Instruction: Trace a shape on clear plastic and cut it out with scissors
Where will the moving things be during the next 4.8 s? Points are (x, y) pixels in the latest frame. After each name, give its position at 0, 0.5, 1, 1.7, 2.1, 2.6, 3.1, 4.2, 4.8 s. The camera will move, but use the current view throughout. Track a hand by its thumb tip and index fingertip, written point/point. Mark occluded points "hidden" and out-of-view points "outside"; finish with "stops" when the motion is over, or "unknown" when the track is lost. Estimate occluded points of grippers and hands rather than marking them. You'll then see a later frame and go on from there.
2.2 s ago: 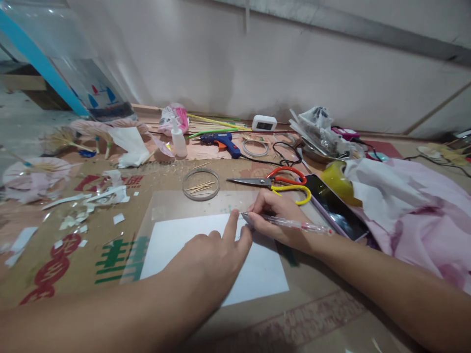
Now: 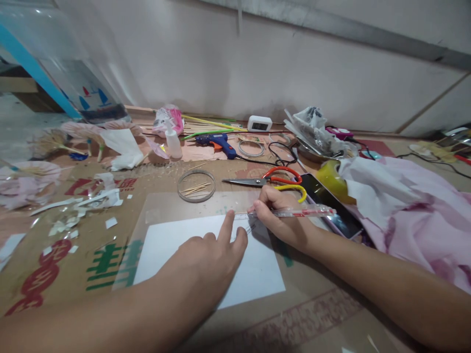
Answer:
clear pen with red markings: (293, 213) (292, 214) (292, 213) (291, 213) (292, 211) (306, 221) (301, 219) (298, 220) (297, 221)
left hand: (220, 258)/(238, 233) (219, 258)/(237, 234) (220, 258)/(238, 232) (219, 259)/(239, 234) (217, 219)/(220, 219) (217, 204)/(218, 206) (188, 181)/(182, 182) (192, 184)/(186, 193) (192, 187)/(188, 194)

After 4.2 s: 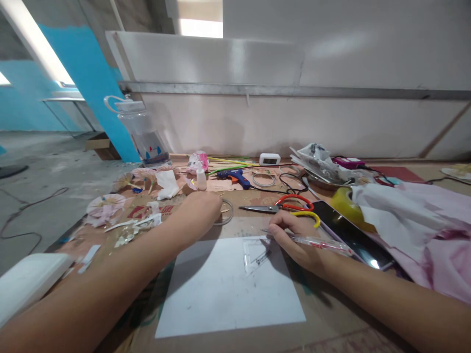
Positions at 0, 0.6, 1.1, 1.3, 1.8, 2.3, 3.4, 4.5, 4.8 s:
clear pen with red markings: (307, 240) (306, 241) (308, 243) (308, 242) (304, 248) (294, 254) (297, 250) (292, 255) (292, 252)
left hand: (215, 209)/(210, 217) (214, 212)/(211, 218) (217, 208)/(211, 214) (213, 205)/(210, 213) (241, 222)/(239, 228) (244, 243)/(241, 247) (253, 278)/(261, 252) (250, 269)/(261, 253) (251, 278)/(261, 251)
right hand: (271, 226)/(273, 235) (270, 227)/(272, 235) (271, 227)/(273, 235) (271, 227)/(273, 236) (269, 221)/(261, 217) (261, 229)/(262, 235) (261, 226)/(255, 222) (261, 229)/(254, 230) (260, 230)/(253, 229)

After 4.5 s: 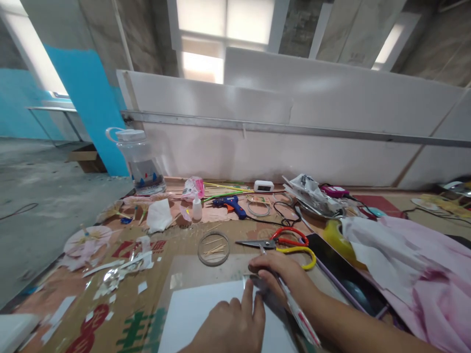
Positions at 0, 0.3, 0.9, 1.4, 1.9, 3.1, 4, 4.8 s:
clear pen with red markings: (292, 305) (293, 302) (295, 305) (293, 301) (293, 301) (297, 319) stops
left hand: (248, 320)/(258, 296) (250, 334)/(259, 296) (247, 331)/(259, 296) (247, 327)/(259, 298) (247, 330)/(258, 297) (245, 329)/(257, 299) (248, 330)/(256, 308) (247, 325)/(254, 307)
right hand: (259, 273)/(252, 271) (258, 274)/(251, 271) (259, 273)/(252, 271) (257, 273)/(252, 274) (257, 273)/(251, 271) (259, 287)/(252, 283) stops

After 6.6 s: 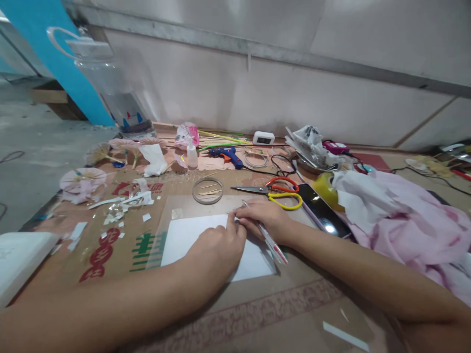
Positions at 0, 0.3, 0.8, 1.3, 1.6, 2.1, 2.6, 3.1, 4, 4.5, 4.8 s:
clear pen with red markings: (268, 237) (259, 231) (260, 235) (263, 236) (263, 236) (263, 237) (263, 237) (278, 224) (265, 214) stops
right hand: (241, 220)/(234, 219) (234, 217)/(227, 216) (236, 221)/(227, 217) (241, 219)/(231, 217) (240, 217)/(231, 217) (240, 218)/(230, 216) (239, 220)/(229, 216) (248, 204)/(238, 201) (239, 211)/(244, 213) stops

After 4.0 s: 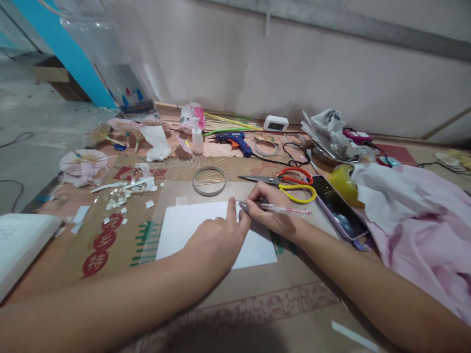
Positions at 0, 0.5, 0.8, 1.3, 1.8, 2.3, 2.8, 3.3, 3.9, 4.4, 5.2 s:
clear pen with red markings: (276, 208) (274, 207) (273, 207) (274, 207) (285, 204) (282, 203) (281, 203) (282, 203) (283, 202) (282, 205) (289, 203)
left hand: (226, 230)/(240, 213) (227, 231)/(240, 214) (227, 231)/(239, 214) (226, 231)/(239, 214) (226, 232)/(240, 214) (228, 232)/(240, 214) (227, 232)/(240, 214) (226, 232)/(240, 214) (228, 219)/(232, 217) (226, 203)/(229, 205) (230, 198)/(231, 200)
right hand: (247, 203)/(253, 205) (246, 203)/(251, 205) (245, 203)/(251, 205) (245, 202)/(251, 206) (256, 197)/(259, 200) (255, 199)/(259, 202) (254, 198)/(259, 201) (255, 198)/(259, 201) (256, 198)/(260, 201) (256, 201)/(259, 204) (262, 195)/(262, 198)

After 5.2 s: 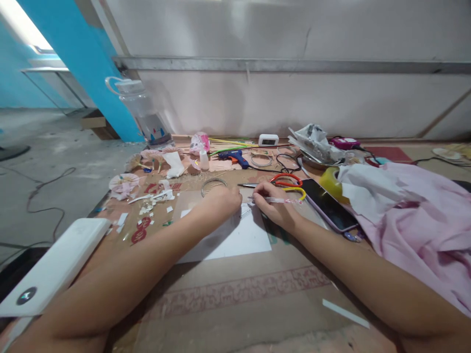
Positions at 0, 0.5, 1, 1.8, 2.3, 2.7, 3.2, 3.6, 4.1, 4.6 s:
clear pen with red markings: (276, 200) (278, 198) (276, 198) (274, 199) (274, 199) (275, 200) (278, 205) (273, 208) (267, 211) (274, 210)
left hand: (229, 200)/(231, 203) (213, 184)/(213, 185) (209, 179)/(209, 183) (214, 188)/(211, 191) (212, 186)/(209, 190) (213, 185)/(212, 188) (238, 190)/(237, 193) (231, 198)/(229, 203) (230, 223)/(238, 222) (241, 233)/(249, 218)
right hand: (254, 196)/(254, 198) (255, 193)/(255, 196) (255, 193)/(255, 197) (254, 195)/(254, 198) (253, 196)/(254, 199) (253, 196)/(253, 199) (253, 191)/(246, 190) (250, 194)/(251, 199) (248, 199)/(248, 200) (250, 194)/(244, 190)

